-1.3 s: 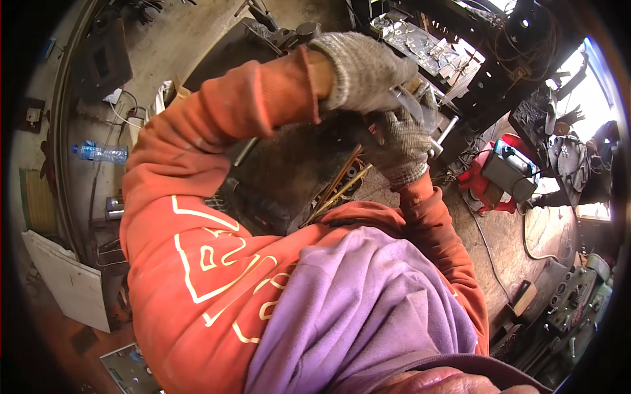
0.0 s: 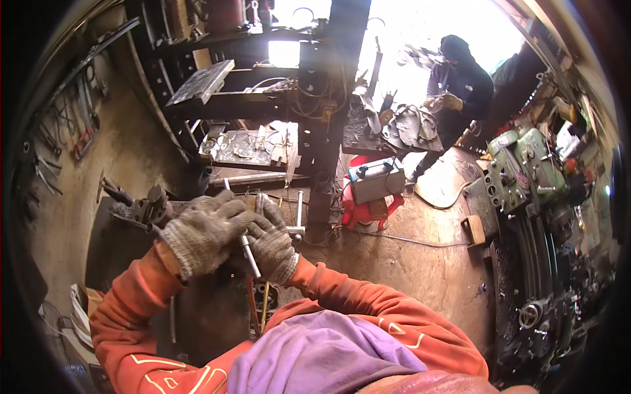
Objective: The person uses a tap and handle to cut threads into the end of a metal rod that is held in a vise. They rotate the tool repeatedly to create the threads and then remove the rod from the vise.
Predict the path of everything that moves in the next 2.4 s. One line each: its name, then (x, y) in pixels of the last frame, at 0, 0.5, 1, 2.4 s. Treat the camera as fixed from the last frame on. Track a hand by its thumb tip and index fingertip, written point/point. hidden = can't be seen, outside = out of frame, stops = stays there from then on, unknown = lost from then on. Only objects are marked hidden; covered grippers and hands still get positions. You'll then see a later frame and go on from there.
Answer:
T-handle tap wrench: (243, 234) (198, 228) (188, 294) (187, 310)
steel vise handle: (299, 214) (299, 214) (297, 210) (298, 229)
left hand: (231, 233)/(248, 209) (203, 242)/(199, 239) (197, 305)/(188, 303) (284, 289)/(275, 290)
right hand: (237, 259)/(233, 232) (236, 271)/(228, 248) (295, 237)/(296, 221) (305, 293)/(294, 281)

